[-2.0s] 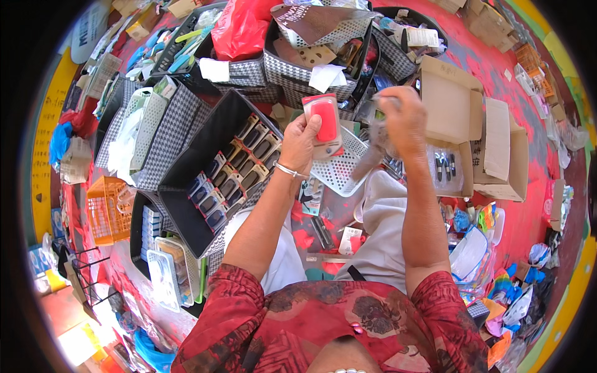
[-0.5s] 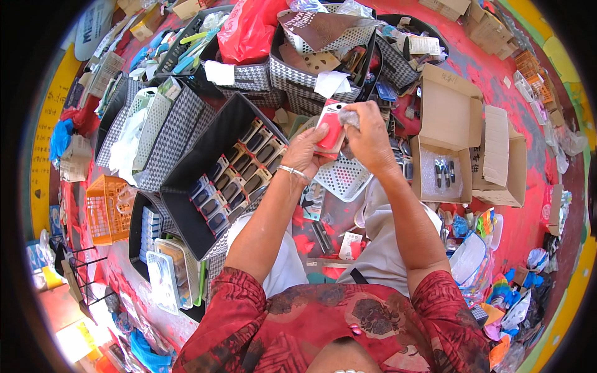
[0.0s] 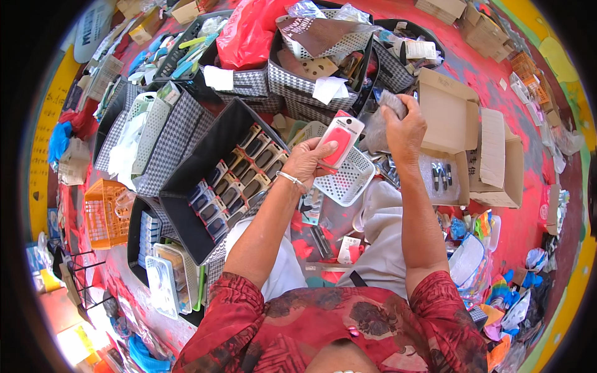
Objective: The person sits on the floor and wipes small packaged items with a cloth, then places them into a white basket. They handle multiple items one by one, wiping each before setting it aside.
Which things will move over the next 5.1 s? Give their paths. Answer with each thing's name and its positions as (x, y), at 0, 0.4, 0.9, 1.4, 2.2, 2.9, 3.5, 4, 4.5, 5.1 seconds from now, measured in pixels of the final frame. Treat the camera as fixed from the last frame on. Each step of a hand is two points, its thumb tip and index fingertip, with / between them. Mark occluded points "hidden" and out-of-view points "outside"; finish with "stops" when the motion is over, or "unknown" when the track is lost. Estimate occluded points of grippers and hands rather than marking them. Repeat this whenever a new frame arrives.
grey cloth: (383, 118) (389, 124) (366, 141) (337, 155) (333, 141) (372, 138) (382, 134) (393, 155) (399, 160) (443, 139)
pink puff in blister pack: (340, 141) (337, 140) (351, 138) (319, 131) (328, 128) (147, 253) (259, 313) (262, 307) (267, 303) hidden
left hand: (335, 141)/(336, 142) (332, 142)/(334, 140) (342, 141)/(333, 122) (306, 130)/(328, 130) (314, 140)/(330, 139) (131, 254)/(140, 222) (268, 319)/(254, 313) (276, 306)/(257, 301) (261, 307)/(255, 301) (214, 289)/(207, 283)
right hand: (380, 111)/(388, 99) (391, 108)/(398, 100) (355, 117)/(355, 118) (332, 144)/(326, 136) (315, 150)/(315, 137) (378, 105)/(366, 109) (378, 110)/(373, 114) (391, 127)/(385, 128) (399, 135)/(392, 138) (472, 116)/(460, 113)

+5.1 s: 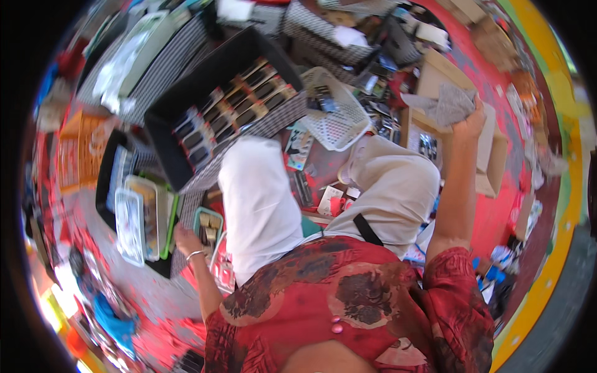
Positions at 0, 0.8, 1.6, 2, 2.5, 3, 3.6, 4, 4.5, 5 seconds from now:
grey cloth: (446, 104) (410, 141) (406, 149) (415, 115) (336, 69) (374, 68) (398, 59) (346, 76) (373, 63) (384, 70)
dark puff in tan blister pack: hidden (400, 133) (395, 118) (381, 106) (341, 73) (345, 73) (349, 74) (335, 69) (363, 89) (353, 73)
left hand: (186, 229)/(179, 223) (344, 101)/(343, 92) (353, 104)/(350, 103) (373, 69)/(394, 100) (337, 60)/(354, 59) (320, 71)/(332, 69) (334, 60)/(358, 66) (318, 60)/(346, 69) (362, 74)/(367, 74) (344, 62)/(354, 63)
right hand: (475, 92)/(465, 87) (405, 126)/(409, 125) (405, 127)/(401, 127) (398, 97)/(390, 95) (345, 67)/(348, 54) (337, 71)/(343, 68) (400, 53)/(409, 48) (348, 91)/(337, 72) (382, 57)/(383, 49) (393, 50)/(397, 52)

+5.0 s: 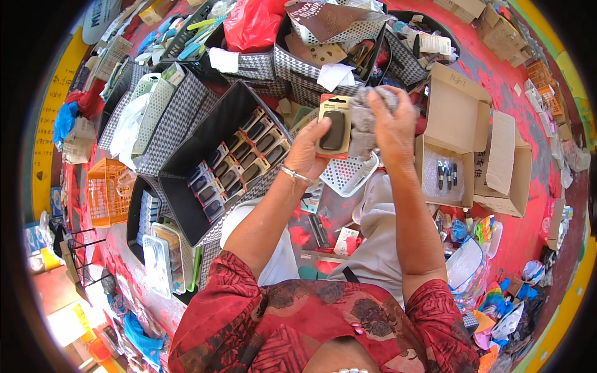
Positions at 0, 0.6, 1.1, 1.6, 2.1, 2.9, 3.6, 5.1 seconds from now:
grey cloth: (366, 119) (362, 141) (390, 113) (379, 113) (396, 132) (320, 128) (366, 125) (315, 140)
dark puff in tan blister pack: (334, 128) (309, 117) (319, 120) (356, 145) (355, 131) (295, 119) (337, 151) (329, 133)
left hand: (322, 118)/(337, 113) (296, 109)/(310, 103) (309, 114)/(325, 108) (356, 148)/(360, 132) (347, 135)/(356, 122) (281, 108)/(302, 102) (322, 123)/(346, 129) (306, 114)/(330, 120)
right hand: (372, 94)/(380, 92) (372, 115)/(377, 109) (392, 113)/(391, 100) (390, 99)/(391, 86) (400, 93)/(401, 88) (300, 158)/(297, 140) (379, 91)/(384, 83) (303, 143)/(307, 136)

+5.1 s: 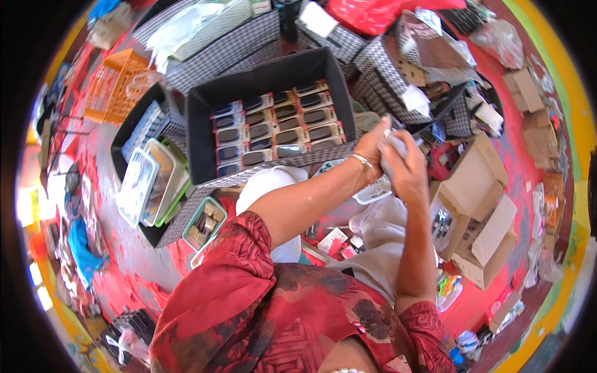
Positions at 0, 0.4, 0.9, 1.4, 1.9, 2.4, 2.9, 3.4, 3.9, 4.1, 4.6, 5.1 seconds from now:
grey cloth: (395, 149) (402, 155) (425, 173) (342, 231) (392, 130) (357, 116) (401, 194) (421, 209) (377, 174) (367, 162) (370, 157) (402, 132)
dark puff in tan blister pack: (389, 145) (385, 190) (359, 193) (359, 193) (359, 193) (344, 199) (336, 202) (316, 169) (281, 115) (282, 123) (283, 124) (291, 113)
left hand: (385, 118)/(402, 136) (382, 93)/(391, 95) (370, 89)/(384, 90) (374, 114)/(383, 116) (405, 156)/(394, 120) (355, 101)/(355, 95) (395, 190)/(392, 178) (421, 208)/(436, 193) (376, 160)/(415, 143) (360, 151)/(405, 135) (368, 143)/(397, 125) (398, 132)/(402, 104)
right hand: (385, 146)/(387, 140) (416, 135)/(408, 130) (445, 147)/(433, 152) (340, 219)/(343, 219) (415, 117)/(393, 115) (343, 211)/(345, 210) (334, 208)/(340, 206) (394, 187)/(403, 183) (298, 113)/(297, 111) (293, 123)/(294, 122) (292, 128)/(291, 120) (440, 100)/(407, 84)

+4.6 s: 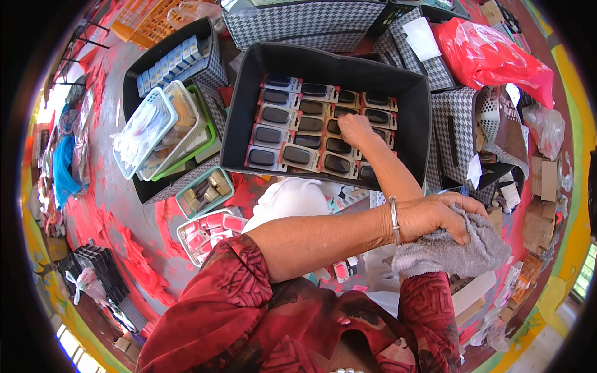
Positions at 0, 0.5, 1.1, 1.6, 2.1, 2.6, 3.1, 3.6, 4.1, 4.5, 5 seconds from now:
grey cloth: (455, 250) (470, 217) (480, 244) (395, 202) (398, 219) (442, 240) (476, 236) (467, 251) (447, 235) (465, 223) (455, 236)
dark puff in tan blister pack: (340, 128) (362, 125) stops
dark puff in cream blister pack: (405, 176) (405, 176) (405, 176) (405, 176) (399, 197) (459, 217) (456, 213) (467, 200) (467, 201) (464, 216) (458, 216)
left hand: (465, 242)/(486, 231) (469, 218)/(481, 191) (450, 177)/(448, 173) (446, 173)/(443, 163) (448, 187)/(449, 180) (462, 189)/(452, 189) (462, 182)/(464, 205) (466, 161)/(474, 178) (465, 157)/(476, 184) (469, 186)/(471, 205) (462, 181)/(464, 204)
right hand: (343, 133)/(345, 124) (512, 209)/(492, 174) (500, 242)/(498, 238) (380, 180)/(403, 175) (394, 199)/(392, 199) (454, 228)/(450, 223) (499, 237)/(492, 226) (482, 244)/(486, 241) (450, 241)/(458, 232) (467, 229)/(479, 223) (459, 238)/(466, 234)

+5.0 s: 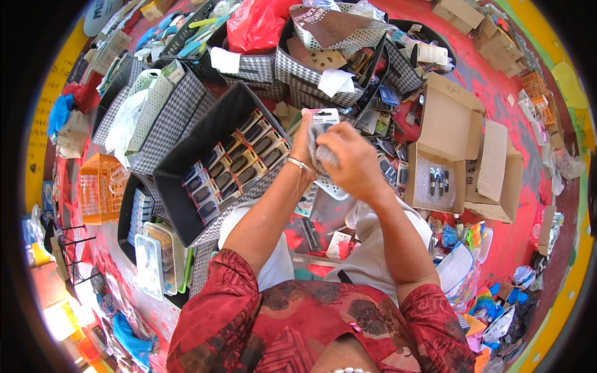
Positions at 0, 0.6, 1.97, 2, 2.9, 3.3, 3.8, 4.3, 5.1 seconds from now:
grey cloth: (321, 151) (351, 128) (377, 137) (379, 136) (350, 156) (318, 136) (311, 145) (379, 131) (342, 106)
dark puff in cream blister pack: (323, 132) (350, 164) (313, 126) (313, 125) (309, 121) (311, 125) (314, 130) (324, 135) (322, 142)
left hand: (303, 109)/(335, 117) (341, 128)/(361, 133) (297, 105)/(318, 104) (296, 105)/(318, 104) (280, 99)/(318, 91) (322, 112)/(344, 109) (293, 107)/(334, 116) (299, 104)/(338, 110) (316, 116)/(330, 115)
right hand: (329, 147)/(330, 138) (358, 131)/(355, 121) (370, 124)/(374, 119) (377, 121)/(381, 119) (355, 133)/(358, 130) (334, 122)/(333, 97) (314, 152)/(313, 137) (393, 113)/(386, 104) (326, 123)/(327, 114)

